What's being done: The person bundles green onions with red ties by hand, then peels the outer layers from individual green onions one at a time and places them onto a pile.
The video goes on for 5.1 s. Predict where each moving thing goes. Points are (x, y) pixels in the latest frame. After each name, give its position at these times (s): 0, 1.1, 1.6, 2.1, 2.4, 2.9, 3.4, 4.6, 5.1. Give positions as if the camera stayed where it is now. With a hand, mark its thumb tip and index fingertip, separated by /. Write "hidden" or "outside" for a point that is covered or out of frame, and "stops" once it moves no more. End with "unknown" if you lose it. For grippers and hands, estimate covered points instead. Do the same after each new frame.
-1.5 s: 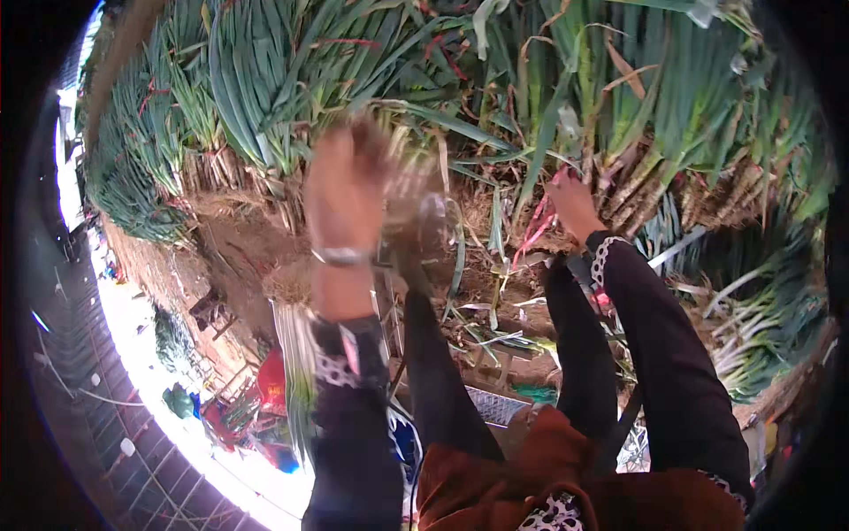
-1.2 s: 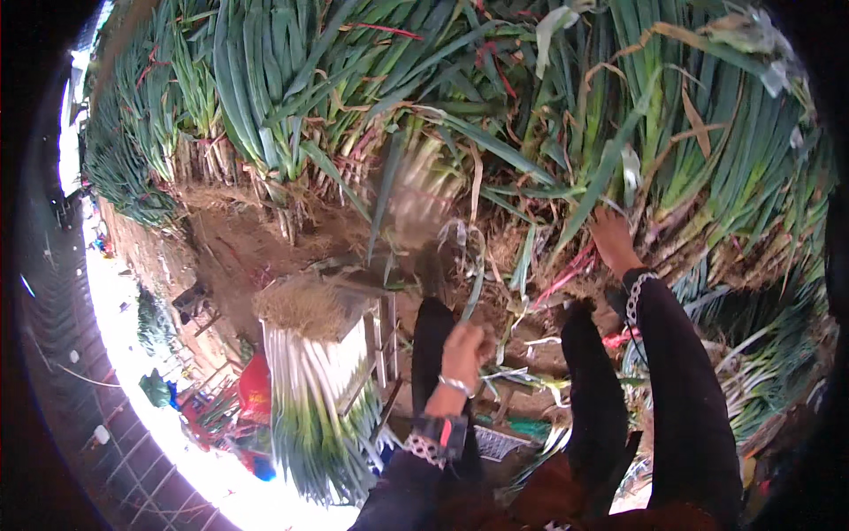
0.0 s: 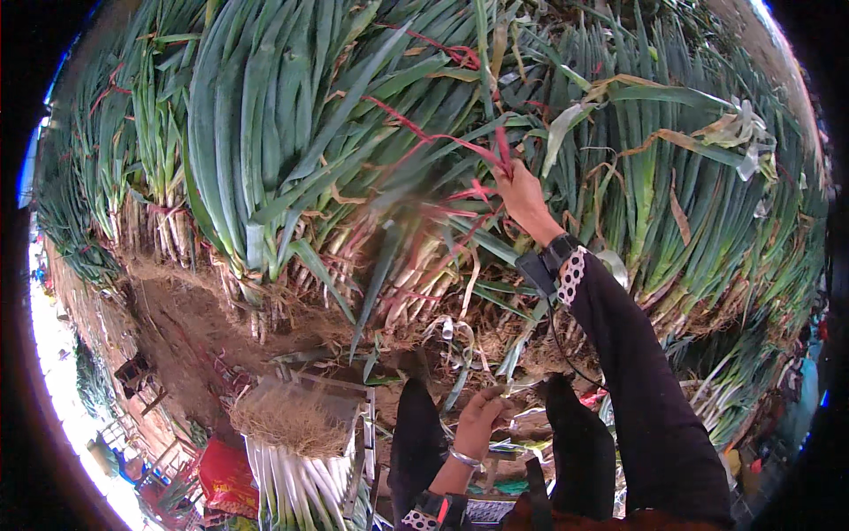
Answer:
bunch of red plastic ties: (486, 166) (510, 396) (579, 463) (588, 423) (571, 447) (521, 458) (535, 457) (578, 462) (257, 431)
left hand: (497, 401)/(502, 392) (532, 441)/(531, 447) (591, 507)/(594, 488) (617, 462)/(607, 472) (599, 483)/(588, 490) (553, 484)/(552, 488) (566, 473)/(566, 476) (575, 488)/(571, 478) (249, 491)/(257, 486)
right hand: (503, 173)/(504, 162) (505, 491)/(499, 491) (590, 506)/(574, 505) (659, 465)/(652, 441) (673, 401)/(665, 392) (732, 168)/(731, 160) (715, 279)/(716, 277) (610, 500)/(598, 488) (544, 486)/(544, 475)

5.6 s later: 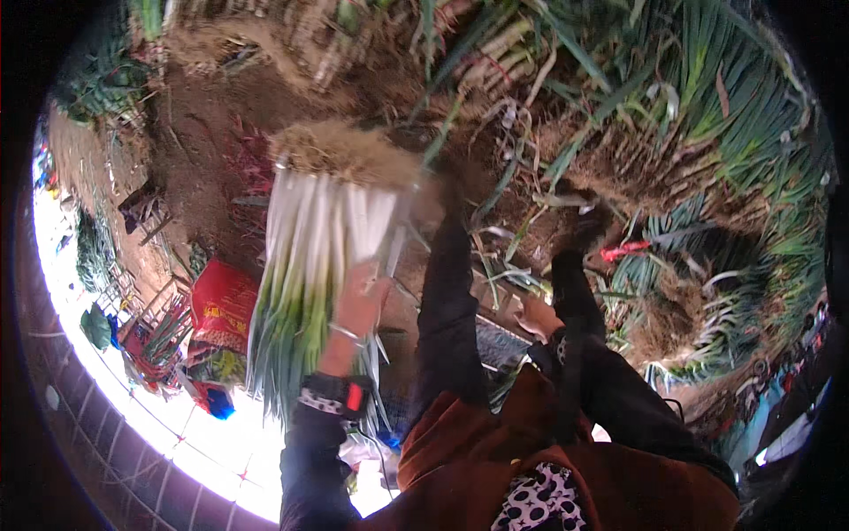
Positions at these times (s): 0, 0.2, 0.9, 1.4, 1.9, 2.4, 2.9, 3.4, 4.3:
small wooden folding stool: (504, 323) (496, 313) (495, 307) (484, 306) hidden hidden hidden hidden hidden
slender green onion: hidden hidden hidden hidden hidden hidden (712, 182) (694, 173) (619, 221)
left hand: (386, 276)/(376, 257) (450, 308)/(441, 286) (461, 302)/(454, 280) (473, 267)/(463, 243) (504, 223)/(489, 198) (520, 273)/(519, 253) (609, 201)/(616, 195) (600, 192)/(600, 184) (560, 251)/(570, 281)
right hand: (523, 311)/(530, 301) (501, 322)/(509, 309) (477, 316)/(484, 314) (486, 301)/(493, 293) (528, 184)/(534, 176) (587, 219)/(581, 218) (681, 191)/(680, 191) (662, 189)/(662, 181) (631, 226)/(619, 207)

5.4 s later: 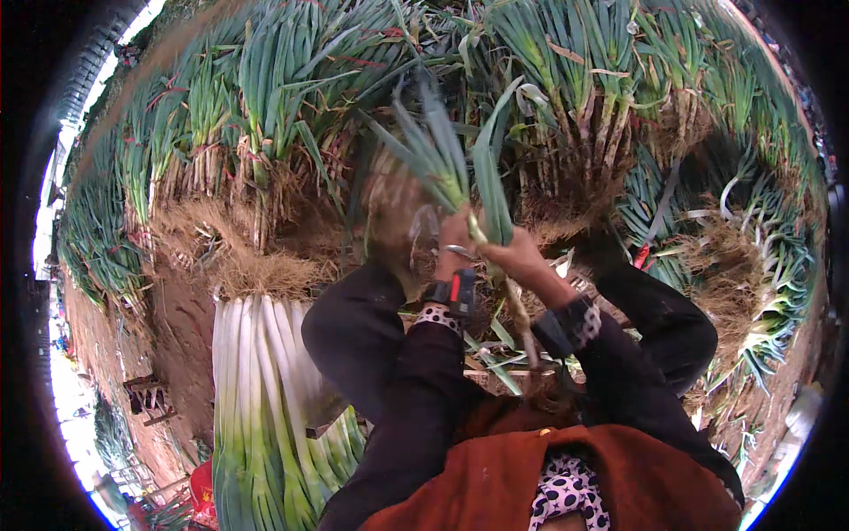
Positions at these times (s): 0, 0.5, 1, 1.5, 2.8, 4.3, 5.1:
slender green onion: (475, 228) (502, 222) (502, 226) (505, 239) (480, 212) hidden hidden
left hand: (468, 203)/(470, 204) (476, 194)/(487, 181) (492, 204)/(493, 192) (494, 204)/(491, 192) (450, 148)/(458, 157) (449, 190)/(463, 194) (430, 195)/(441, 200)
right hand: (488, 242)/(488, 235) (523, 227)/(533, 223) (504, 238)/(510, 233) (516, 237)/(521, 236) (526, 334)/(531, 318) (594, 447)/(588, 448) (571, 183)/(575, 185)

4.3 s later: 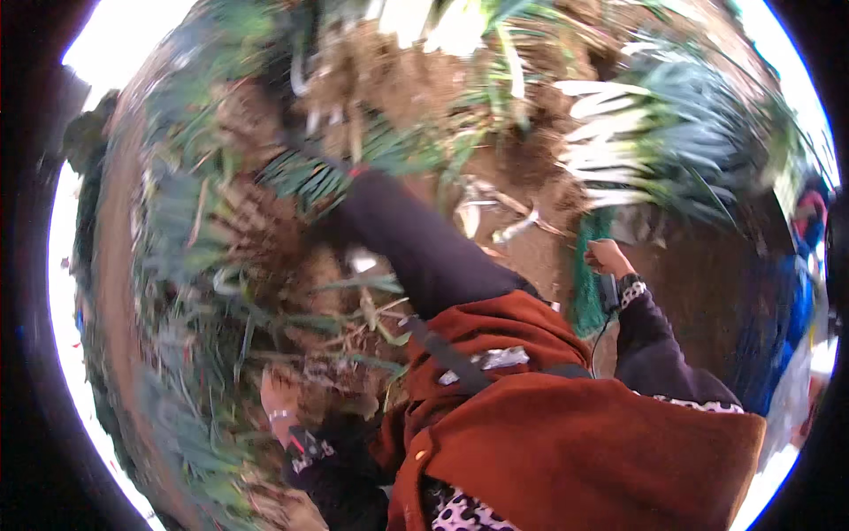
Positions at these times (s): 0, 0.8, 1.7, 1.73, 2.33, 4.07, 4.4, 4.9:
thick green onion: hidden (260, 211) (309, 260) (310, 262) (265, 303) (288, 355) (282, 351) (292, 351)
left hand: (268, 365)/(274, 354) (259, 386)/(265, 379) (354, 319)/(365, 316) (352, 319)/(363, 315) (347, 360)/(350, 348) (266, 363)/(269, 348) (258, 363)/(254, 349) (276, 358)/(279, 345)
right hand: (594, 238)/(595, 244) (296, 245)/(301, 237) (348, 291)/(363, 291) (342, 274)/(359, 279) (254, 286)/(249, 306) (314, 340)/(296, 319) (282, 351)/(280, 344) (285, 320)/(290, 326)

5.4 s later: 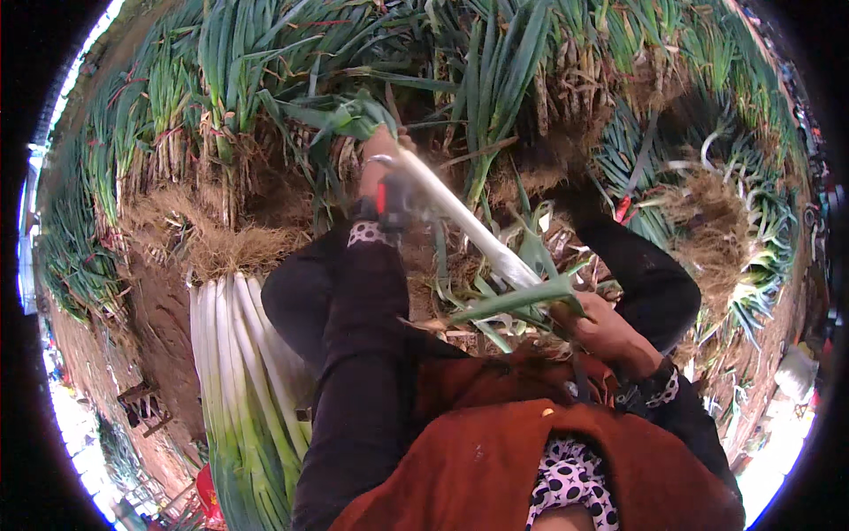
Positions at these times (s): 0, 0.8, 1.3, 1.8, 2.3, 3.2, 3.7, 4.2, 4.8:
thick green onion: (414, 165) (483, 184) (793, 393) hidden hidden hidden hidden hidden hidden
left hand: (385, 121)/(401, 130) (435, 131)/(461, 137) (448, 184)/(453, 189) (458, 157)/(466, 156) (438, 132)/(449, 141) (486, 204)/(499, 219) (477, 223)/(505, 237) (502, 226)/(486, 217) (472, 199)/(471, 202)
right hand: (558, 307)/(548, 313) (525, 246)/(515, 263) (793, 411)/(794, 386) (718, 405)/(726, 399) (505, 172)/(512, 177) (529, 178)/(505, 181) (485, 166)/(472, 163) (475, 148)/(482, 140) (481, 159)/(476, 162)

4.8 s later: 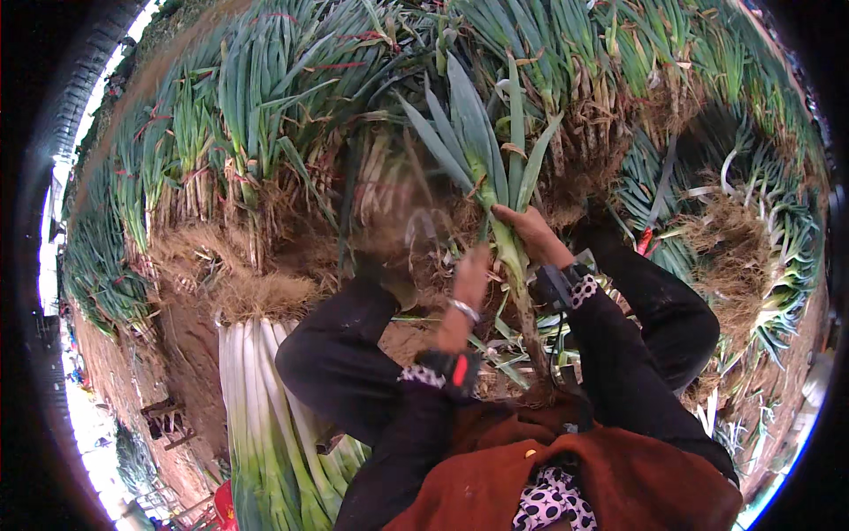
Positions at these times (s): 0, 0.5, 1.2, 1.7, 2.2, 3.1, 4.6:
long leafy green onion: (503, 232) (481, 227) (397, 165) (448, 179) (445, 185) (430, 172) hidden
left hand: (489, 248)/(490, 250) (461, 179)/(470, 179) (359, 118)/(390, 115) (412, 131)/(437, 120) (416, 137)/(411, 126) (387, 123)/(408, 126) (395, 136)/(406, 136)
right hand: (497, 208)/(493, 210) (475, 207)/(476, 197) (557, 278)/(564, 258) (445, 185)/(449, 170) (543, 197)/(532, 204) (628, 382)/(624, 367) (743, 291)/(734, 285)

